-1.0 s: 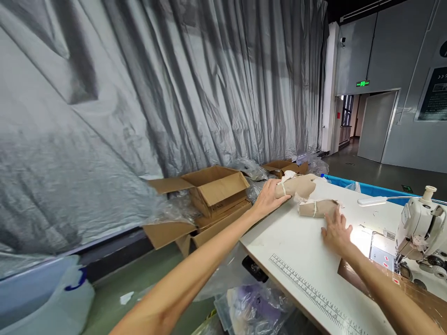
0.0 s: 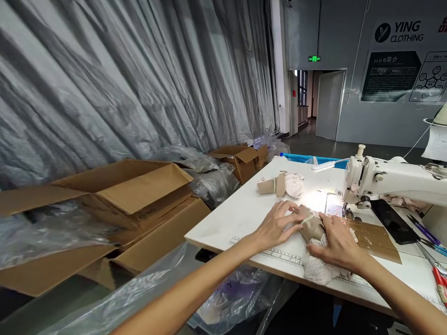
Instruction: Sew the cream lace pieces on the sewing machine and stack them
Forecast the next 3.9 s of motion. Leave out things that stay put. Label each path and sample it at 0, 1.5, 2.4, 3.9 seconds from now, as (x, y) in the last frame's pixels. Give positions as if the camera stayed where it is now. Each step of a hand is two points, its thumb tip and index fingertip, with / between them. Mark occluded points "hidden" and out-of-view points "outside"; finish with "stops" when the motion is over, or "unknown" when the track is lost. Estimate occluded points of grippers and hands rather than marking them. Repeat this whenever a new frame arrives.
bundle of cream lace pieces: (316, 246) (303, 227) (305, 228) (326, 230)
white tie string: (308, 219) hidden hidden (301, 247)
left hand: (300, 224)/(304, 220) (292, 203)/(290, 200) (314, 200)/(310, 203) (299, 252)/(289, 261)
right hand: (312, 245)/(316, 212) (317, 215)/(327, 207) (298, 211)/(314, 212) (322, 215)/(330, 204)

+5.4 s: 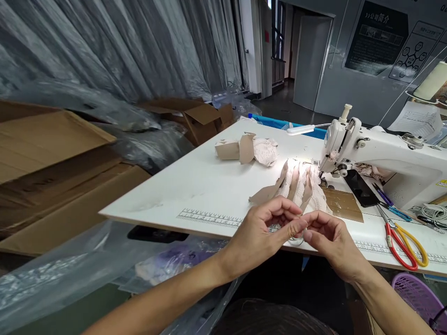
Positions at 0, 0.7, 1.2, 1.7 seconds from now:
white tie string: (296, 234) (329, 221) (424, 198) (439, 206)
left hand: (310, 219)/(302, 219) (303, 225)/(300, 209) (279, 214)/(282, 214) (323, 215)/(328, 210)
right hand: (296, 233)/(295, 229) (335, 219)/(328, 213) (424, 187)/(430, 195) (445, 203)/(445, 203)

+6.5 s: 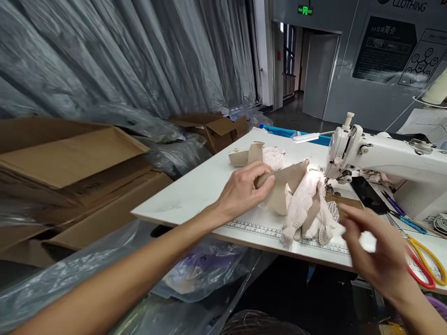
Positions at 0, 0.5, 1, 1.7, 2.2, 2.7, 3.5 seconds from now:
large brown paper piece: (283, 186) (257, 151) (219, 245) (254, 292) (274, 273) (283, 271) (277, 268)
clear plastic bag: hidden outside outside outside (162, 333) outside outside
left hand: (271, 176)/(269, 184) (206, 167)/(200, 179) (176, 311)/(182, 301) unknown

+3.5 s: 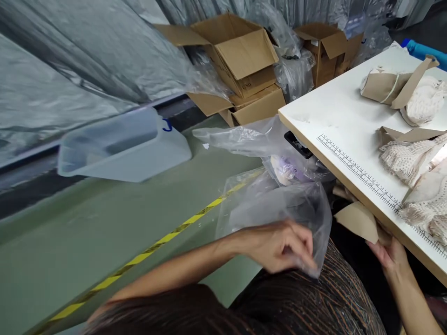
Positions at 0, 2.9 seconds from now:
large brown paper piece: (359, 221) (294, 198)
clear plastic bag: (279, 219) (267, 194)
left hand: (302, 253)/(318, 261) (255, 151)/(254, 160)

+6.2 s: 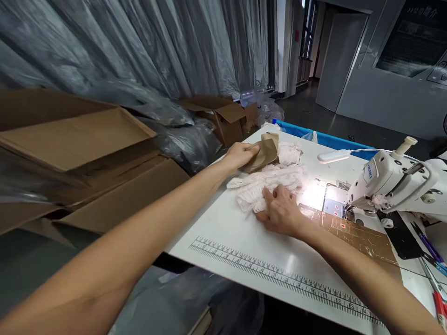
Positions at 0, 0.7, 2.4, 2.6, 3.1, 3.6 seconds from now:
bundle of cream lace pieces: (269, 183) (277, 170) stops
folded brown paper piece: (264, 152) (270, 137) stops
tan pattern paper piece: hidden (311, 184) (316, 204) (325, 196) (326, 198) (327, 191)
left hand: (262, 148)/(258, 155) (289, 192)/(296, 191) (338, 207)/(335, 211) (332, 211)/(331, 215) (336, 205)/(335, 208) (334, 197)/(333, 202)
right hand: (258, 214)/(263, 192) (302, 219)/(293, 212) (335, 247)/(327, 238) (335, 247)/(330, 232) (341, 234)/(337, 227) (343, 233)/(337, 220)

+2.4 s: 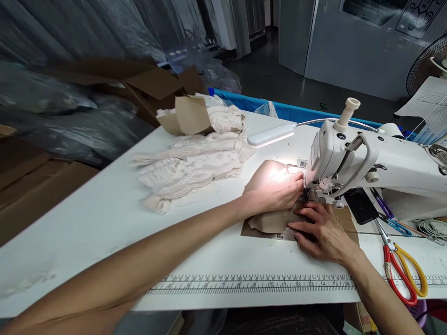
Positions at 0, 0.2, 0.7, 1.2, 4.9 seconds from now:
tan pattern paper piece: (271, 194) (281, 183) (284, 184) (285, 176) (293, 164)
left hand: (299, 191)/(297, 195) (293, 195)/(294, 200) (297, 188)/(297, 191) (295, 180)/(296, 184) unknown
right hand: (296, 234)/(288, 227) (296, 234)/(291, 219) (302, 219)/(299, 212) (304, 217)/(300, 204) (323, 219)/(315, 208)

